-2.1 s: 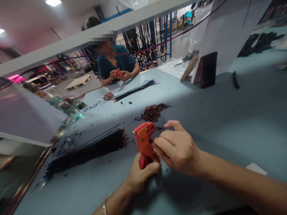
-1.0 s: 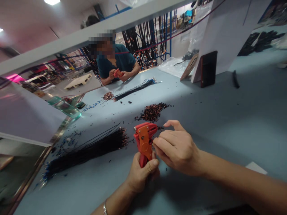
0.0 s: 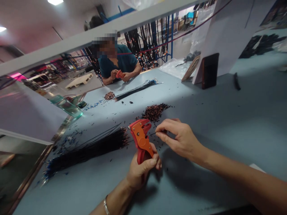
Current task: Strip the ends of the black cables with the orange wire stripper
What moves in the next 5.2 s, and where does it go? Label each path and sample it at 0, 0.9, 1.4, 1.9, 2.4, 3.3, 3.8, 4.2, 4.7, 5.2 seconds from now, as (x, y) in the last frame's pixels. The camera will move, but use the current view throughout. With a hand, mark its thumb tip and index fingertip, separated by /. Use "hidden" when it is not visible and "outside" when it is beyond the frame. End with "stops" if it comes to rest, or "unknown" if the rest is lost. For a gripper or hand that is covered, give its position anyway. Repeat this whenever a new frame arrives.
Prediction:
orange and red wire stripper: (143, 140) (147, 144) (147, 146) (147, 146) (147, 146) (147, 145) (146, 145) (143, 143) (143, 141) (146, 142)
short black cable piece: (154, 133) (159, 127) stops
left hand: (156, 161)/(155, 151) (157, 173)/(160, 160) (158, 176)/(161, 162) (159, 176)/(162, 163) (158, 174)/(160, 164) (159, 169)/(157, 167) (157, 164)/(153, 167) (156, 165)/(155, 161) (155, 162)/(154, 158) (158, 166)/(157, 162)
right hand: (158, 132)/(158, 135) (161, 127)/(161, 130) (163, 129)/(164, 134) (163, 128)/(164, 133) (163, 129)/(163, 133) (162, 128)/(164, 133) (161, 128)/(164, 133) (162, 127)/(163, 131) (161, 126)/(162, 131) (163, 128)/(166, 134)

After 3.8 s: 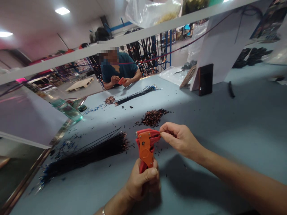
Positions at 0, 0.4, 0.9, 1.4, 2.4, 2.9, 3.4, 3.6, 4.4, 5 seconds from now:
orange and red wire stripper: (146, 149) (143, 147) (142, 146) (145, 147) (149, 150) (151, 150) (152, 152) (151, 153) (149, 151) (149, 150)
short black cable piece: (159, 133) (159, 132) (159, 132) (159, 133) (162, 136) (163, 136) (165, 138) (165, 138) (163, 136) (162, 135)
left hand: (156, 169)/(152, 172) (155, 169)/(154, 166) (154, 167)/(154, 163) (157, 171)/(156, 167) (160, 175)/(158, 169) (161, 176)/(161, 169) (162, 178)/(160, 171) (162, 177)/(158, 175) (159, 171)/(154, 173) (159, 171)/(155, 175)
right hand: (161, 133)/(163, 138) (161, 132)/(163, 136) (161, 131)/(162, 136) (162, 133)/(165, 139) (163, 136)/(168, 139) (164, 137)/(169, 140) (164, 139)/(172, 140) (165, 139)/(172, 140) (164, 138)/(168, 139) (164, 136)/(166, 139)

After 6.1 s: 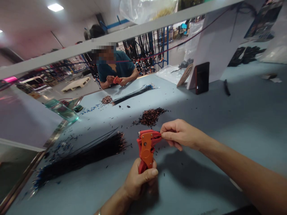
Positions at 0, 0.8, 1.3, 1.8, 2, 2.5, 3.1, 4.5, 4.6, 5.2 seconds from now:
orange and red wire stripper: (146, 150) (147, 151) (151, 154) (147, 152) (147, 152) (148, 152) (148, 151) (145, 150) stops
left hand: (158, 171)/(152, 174) (156, 173)/(155, 173) (161, 185)/(163, 171) (157, 182)/(160, 169) (158, 183)/(161, 169) (158, 182)/(161, 170) (158, 175)/(157, 175) (156, 174)/(155, 172) stops
right hand: (162, 136)/(164, 140) (162, 137)/(164, 141) (164, 136)/(166, 141) (164, 134)/(166, 140) (164, 135)/(166, 140) (164, 136)/(167, 141) (164, 135)/(166, 140) (161, 135)/(161, 139) (161, 135)/(160, 138) (160, 134)/(156, 136)

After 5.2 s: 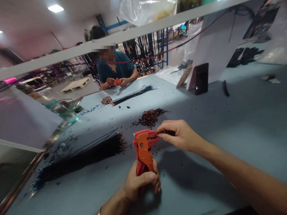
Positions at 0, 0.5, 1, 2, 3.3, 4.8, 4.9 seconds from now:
orange and red wire stripper: (144, 150) (144, 150) (137, 147) (133, 144) (131, 144) (144, 149) (144, 149)
short black cable piece: (159, 133) (159, 133) (158, 136) (154, 156) (155, 151) (152, 144) (152, 145)
left hand: (156, 175)/(155, 172) (155, 175)/(155, 171) (150, 167)/(151, 160) (151, 158)/(146, 152) (145, 152)/(145, 149) (158, 172)/(160, 165) (158, 173)/(161, 169)
right hand: (159, 134)/(156, 136) (159, 134)/(158, 136) (160, 137)/(162, 141) (159, 155)/(159, 161) (160, 148)/(161, 153) (156, 144)/(160, 151) (156, 145)/(158, 151)

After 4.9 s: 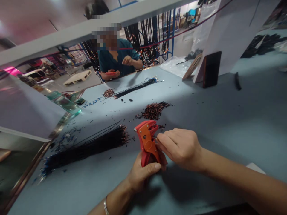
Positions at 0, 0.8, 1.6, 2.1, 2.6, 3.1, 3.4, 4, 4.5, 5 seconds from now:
orange and red wire stripper: (148, 142) (146, 142) (147, 143) (147, 143) (148, 142) (148, 143) (148, 143) (138, 137) (142, 138) (148, 142)
short black cable piece: (156, 138) (153, 139) (154, 140) (153, 140) (154, 140) (154, 141) (154, 140) (154, 138) (159, 125) (159, 126)
left hand: (162, 166)/(164, 162) (161, 164)/(163, 165) (161, 163)/(160, 157) (161, 164)/(159, 159) (161, 164)/(159, 160) (163, 162)/(159, 163) (161, 160)/(157, 165) (154, 153)/(152, 143) (157, 161)/(157, 148) (161, 171)/(163, 155)
right hand: (160, 139)/(162, 144) (160, 140)/(161, 146) (161, 136)/(161, 144) (161, 136)/(160, 144) (160, 137)/(159, 144) (161, 138)/(160, 145) (159, 138)/(160, 146) (159, 134)/(158, 139) (161, 125)/(159, 126) (162, 126)/(159, 128)

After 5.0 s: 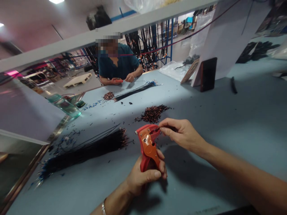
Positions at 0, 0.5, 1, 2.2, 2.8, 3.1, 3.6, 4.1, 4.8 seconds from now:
orange and red wire stripper: (148, 145) (147, 145) (148, 146) (148, 148) (148, 148) (148, 148) (145, 145) (140, 141) (144, 143)
short black cable piece: (159, 128) (159, 128) (160, 130) (162, 131) (162, 131) (162, 131) (160, 131) (159, 130) (154, 136)
left hand: (161, 174)/(162, 158) (160, 174)/(162, 157) (160, 176)/(163, 159) (160, 175)/(163, 165) (161, 172)/(160, 169) (161, 171)/(160, 172) (158, 167)/(156, 169) (154, 162)/(155, 155) (158, 166)/(158, 156)
right hand: (161, 128)/(159, 131) (163, 128)/(162, 132) (163, 129)/(161, 132) (164, 131)/(163, 135) (165, 131)/(165, 136) (165, 131)/(164, 136) (163, 130)/(164, 135) (163, 130)/(163, 134) (161, 137)/(157, 139)

